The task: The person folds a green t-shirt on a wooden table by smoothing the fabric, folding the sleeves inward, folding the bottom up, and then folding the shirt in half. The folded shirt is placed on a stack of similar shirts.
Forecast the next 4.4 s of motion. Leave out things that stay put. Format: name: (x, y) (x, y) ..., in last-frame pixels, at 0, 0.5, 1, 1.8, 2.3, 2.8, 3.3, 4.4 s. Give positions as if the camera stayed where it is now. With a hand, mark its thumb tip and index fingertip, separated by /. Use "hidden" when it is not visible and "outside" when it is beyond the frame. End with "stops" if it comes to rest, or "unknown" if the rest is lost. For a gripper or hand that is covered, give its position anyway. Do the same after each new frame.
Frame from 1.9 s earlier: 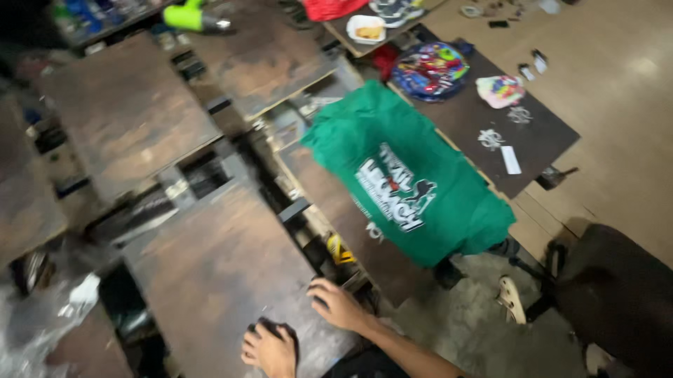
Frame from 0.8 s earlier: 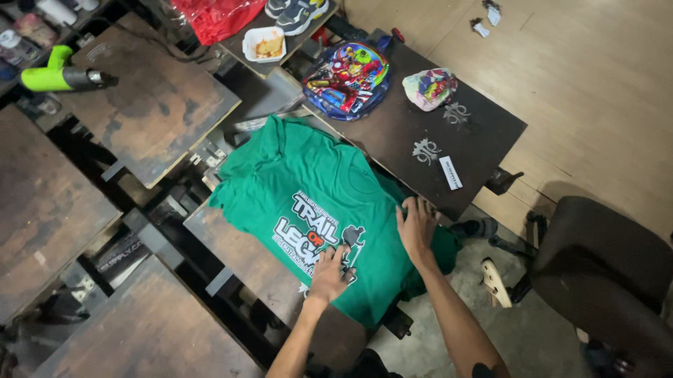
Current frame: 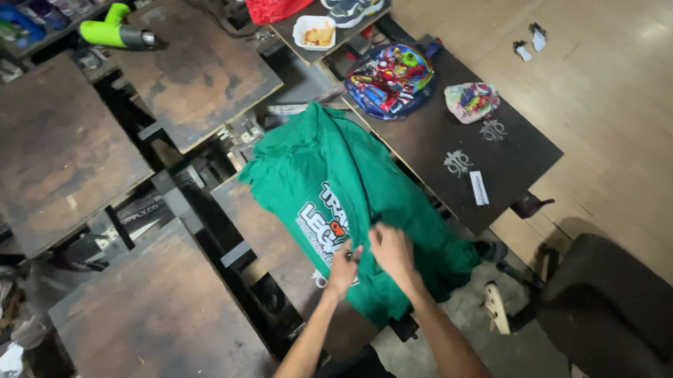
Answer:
green t-shirt: (339, 215) (334, 216) (331, 232) (252, 329) (220, 350) (225, 351) (208, 359) (197, 373)
left hand: (360, 245)/(362, 240) (368, 264)/(361, 266) (296, 291)/(299, 275) outside outside outside outside outside
right hand: (372, 229)/(375, 236) (333, 177)/(341, 163) (264, 204)/(269, 191) (123, 347)/(125, 323) outside outside outside outside

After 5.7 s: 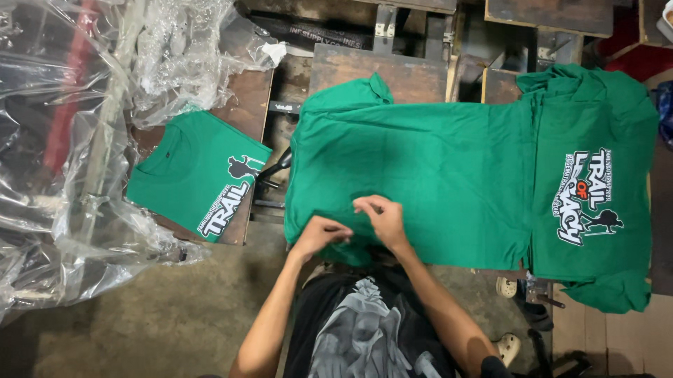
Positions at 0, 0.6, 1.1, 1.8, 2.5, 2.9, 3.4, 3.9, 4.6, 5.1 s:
left hand: (351, 235)/(352, 228) (343, 199)/(347, 202) (351, 199)/(350, 200) (352, 212)/(352, 215) (349, 207)/(350, 211) (350, 209)/(347, 212) (331, 199)/(342, 211) (324, 196)/(336, 206) (305, 193)/(305, 190) (302, 191)/(298, 189)
right hand: (356, 201)/(354, 202) (355, 211)/(350, 212) (357, 202)/(362, 196) (364, 201)/(361, 197) (358, 207)/(357, 204) (354, 209)/(353, 208) (361, 192)/(358, 206) (344, 196)/(342, 199) (295, 171)/(304, 174) (275, 141)/(264, 126)

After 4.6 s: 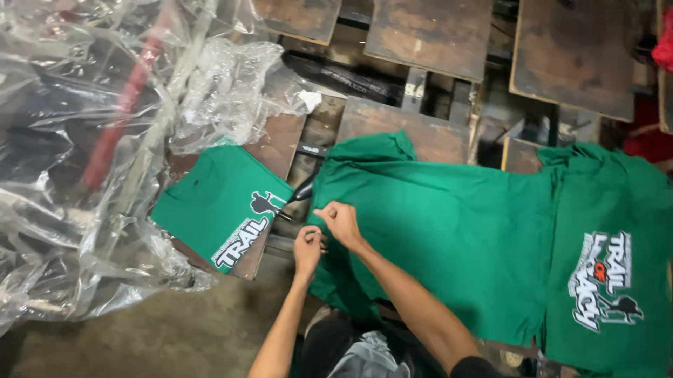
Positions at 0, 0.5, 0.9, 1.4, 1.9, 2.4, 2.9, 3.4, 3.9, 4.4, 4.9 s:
green t-shirt: (429, 244) (420, 238) (421, 239) (429, 237) (428, 231) (429, 221) (430, 218) (426, 216) (429, 219) (427, 229) (419, 233)
left hand: (321, 233)/(320, 230) (317, 230)/(314, 226) (321, 228)/(317, 220) (374, 173)/(378, 170) (402, 143)/(409, 138) (392, 106)/(400, 101) (393, 100)/(396, 97) (396, 90)/(397, 90) (388, 85)/(389, 74) (304, 232)/(297, 231) (295, 235)/(295, 241)
right hand: (314, 212)/(323, 215) (298, 179)/(290, 164) (334, 220)/(328, 213) (416, 198)/(415, 185) (412, 165)/(417, 159) (419, 129)/(418, 124) (419, 126)/(415, 123) (425, 110)/(423, 108) (419, 106)/(419, 92) (394, 196)/(389, 193) (319, 156)/(320, 154)

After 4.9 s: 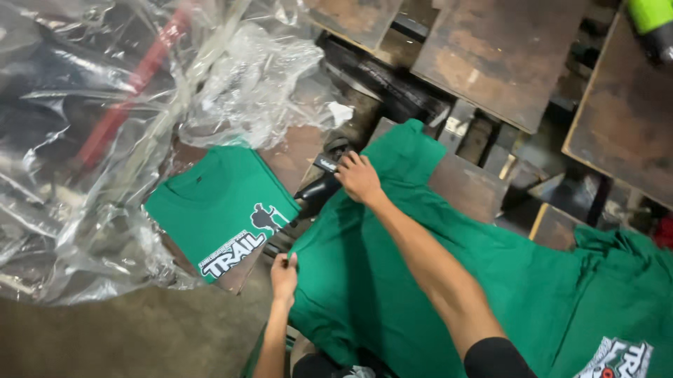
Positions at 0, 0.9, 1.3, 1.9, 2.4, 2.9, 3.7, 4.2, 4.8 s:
green t-shirt: (426, 289) (406, 266) (404, 265) (420, 269) (420, 277) (422, 283) (424, 280) (429, 281) (432, 275)
left hand: (294, 253)/(292, 260) (278, 270)/(274, 267) (271, 266)/(267, 268) (285, 293)/(284, 298) (284, 295)/(280, 296) (301, 307)/(282, 299) (273, 303)/(259, 305) (411, 358)/(416, 355) outside
right hand: (339, 178)/(340, 176) (332, 157)/(331, 155) (327, 156)/(323, 151) (367, 273)/(366, 265) (343, 350)/(350, 348) (317, 357)/(318, 355) (389, 355)/(386, 360) outside outside

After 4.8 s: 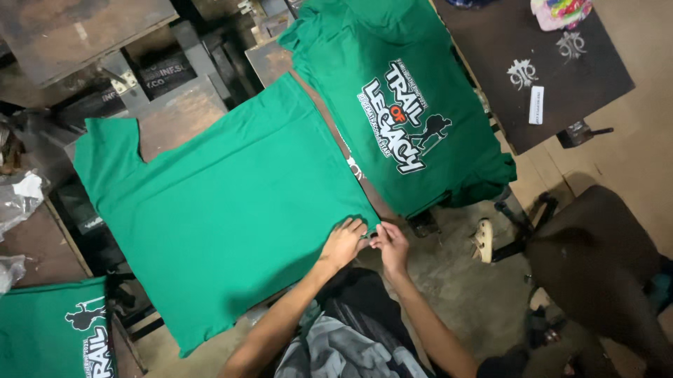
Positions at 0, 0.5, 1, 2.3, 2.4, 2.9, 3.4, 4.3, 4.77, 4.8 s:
green t-shirt: (231, 205) (243, 198) (231, 204) (234, 197) (234, 196) (222, 198) (240, 206) (210, 212) (227, 203) (225, 203)
left hand: (368, 242)/(365, 234) (369, 239)/(365, 241) (305, 196)/(307, 193) (112, 148)/(91, 137) (115, 145)/(101, 137) (88, 137)/(79, 136) (90, 193)/(93, 190) (65, 157)/(57, 150) (87, 133)/(82, 131) (84, 133)/(79, 130)
right hand: (380, 226)/(381, 222) (381, 226)/(384, 222) (333, 164)/(332, 158) (285, 72)/(285, 70) (284, 73)/(284, 71) (288, 75)/(283, 71) (213, 183)/(205, 156) (108, 174)/(100, 159) (117, 127)/(109, 116) (117, 126)/(109, 118)

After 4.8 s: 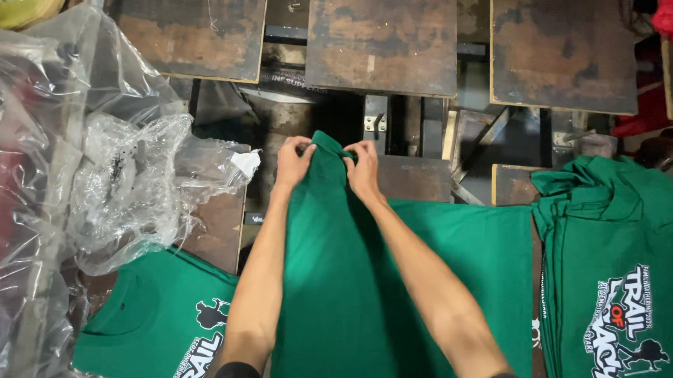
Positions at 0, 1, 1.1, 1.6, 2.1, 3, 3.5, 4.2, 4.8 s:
green t-shirt: (405, 294) (408, 303) (407, 308) (410, 314) (409, 307) (404, 296) (409, 302) (409, 306) (407, 299)
left hand: (314, 147)/(312, 142) (321, 211)/(322, 196) (336, 236)/(330, 212) (335, 338)/(333, 315) outside/(353, 376) outside outside outside outside
right hand: (345, 157)/(345, 149) (351, 234)/(350, 216) (342, 249)/(350, 223) (406, 353)/(405, 332) outside outside outside outside outside

